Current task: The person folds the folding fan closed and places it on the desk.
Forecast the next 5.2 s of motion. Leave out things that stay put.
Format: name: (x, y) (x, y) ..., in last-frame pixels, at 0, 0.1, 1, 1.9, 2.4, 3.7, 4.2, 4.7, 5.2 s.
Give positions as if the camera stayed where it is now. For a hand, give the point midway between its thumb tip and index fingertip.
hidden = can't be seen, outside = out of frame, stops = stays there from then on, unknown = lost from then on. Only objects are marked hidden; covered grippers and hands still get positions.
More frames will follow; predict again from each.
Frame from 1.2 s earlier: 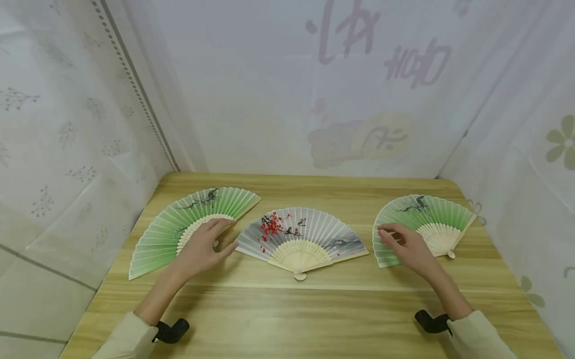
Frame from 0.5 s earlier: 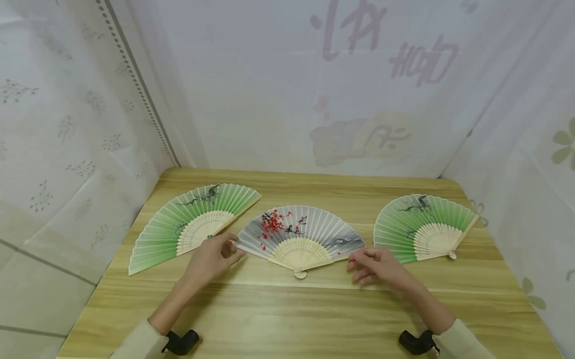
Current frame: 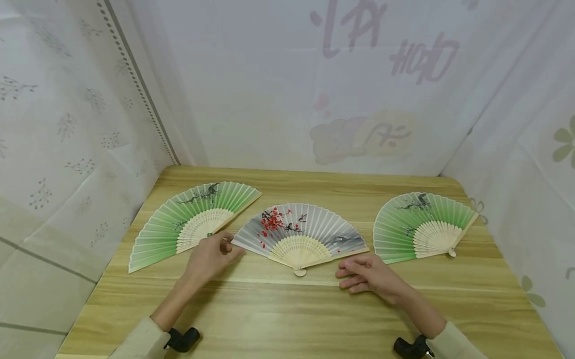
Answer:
grey folding fan with red blossoms: (300, 235) (300, 235) (300, 235) (301, 236) (303, 231) (314, 201) (317, 197) stops
left hand: (231, 247) (231, 247) (232, 245) (231, 247) (232, 245) (240, 217) (243, 210) (245, 203) (246, 200)
right hand: (336, 268) (334, 269) (325, 264) (324, 259) (329, 252) (341, 229) (343, 225) (343, 220) (341, 216)

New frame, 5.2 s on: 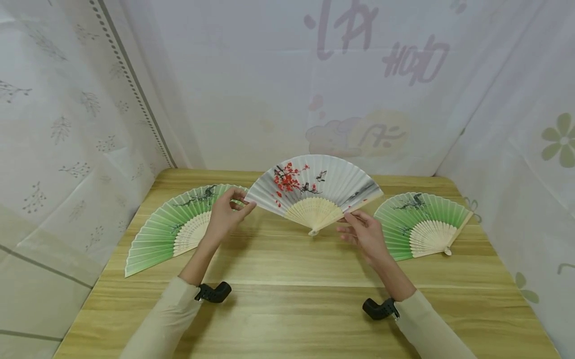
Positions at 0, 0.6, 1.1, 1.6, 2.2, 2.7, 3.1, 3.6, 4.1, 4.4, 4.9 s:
grey folding fan with red blossoms: (314, 193) (312, 195) (313, 196) (313, 198) (313, 200) (312, 201) (311, 203) (313, 205) stops
left hand: (243, 202) (243, 199) (246, 197) (247, 196) (251, 194) (253, 194) (254, 193) (258, 192) stops
right hand: (338, 216) (335, 216) (334, 215) (332, 215) (330, 216) (329, 216) (328, 217) stops

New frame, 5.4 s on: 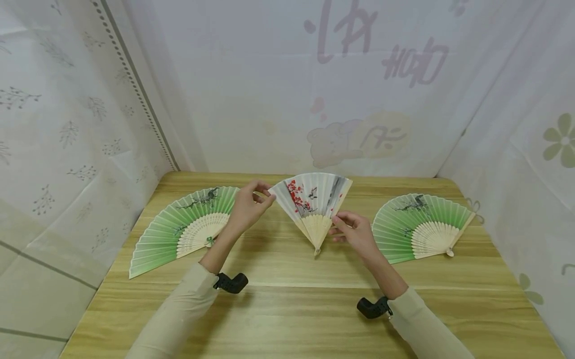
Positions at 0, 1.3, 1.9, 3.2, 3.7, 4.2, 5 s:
left hand: (265, 193) (270, 193) (272, 193) (279, 192) (280, 191) (284, 190) (285, 189)

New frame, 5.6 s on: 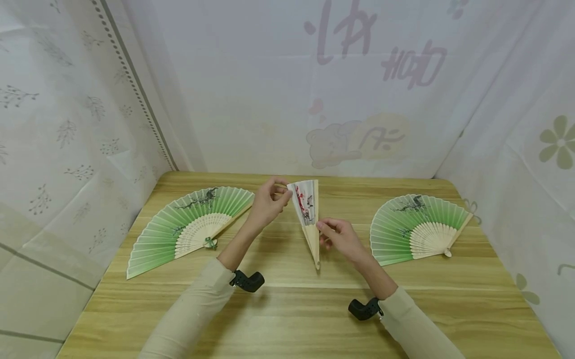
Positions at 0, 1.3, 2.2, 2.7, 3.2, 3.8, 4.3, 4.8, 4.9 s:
left hand: (283, 190) (292, 202) (294, 208) (294, 208) (297, 206) (298, 212) stops

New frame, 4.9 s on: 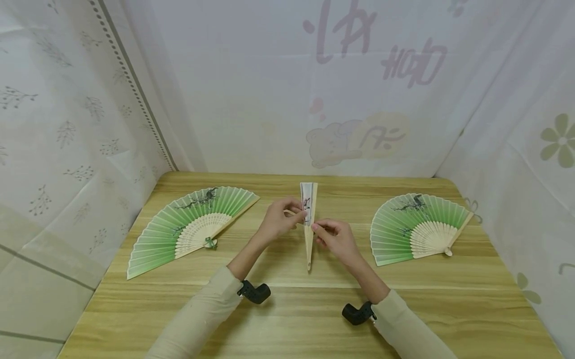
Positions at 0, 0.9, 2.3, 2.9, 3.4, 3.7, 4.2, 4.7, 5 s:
grey folding fan with red blossoms: (309, 222) (308, 222) (310, 228) (309, 232) (308, 236) (308, 238) stops
left hand: (298, 213) (299, 212) (299, 227) (298, 233) (297, 237) (297, 238) (295, 239) stops
right hand: (305, 229) (306, 226) (306, 231) (306, 235) (305, 238) (303, 240) stops

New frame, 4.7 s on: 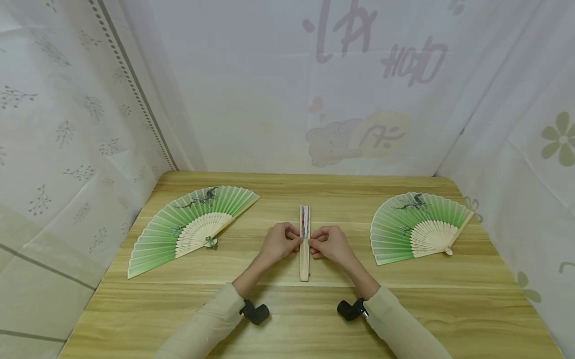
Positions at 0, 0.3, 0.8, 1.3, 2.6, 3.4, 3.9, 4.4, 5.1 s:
left hand: (294, 240) (293, 239) (285, 237) (268, 235) (199, 238) (162, 253) (134, 268) (123, 271) (120, 274)
right hand: (302, 243) (305, 242) (309, 237) (300, 233) (258, 219) (243, 220) (235, 222) (227, 222) (224, 218)

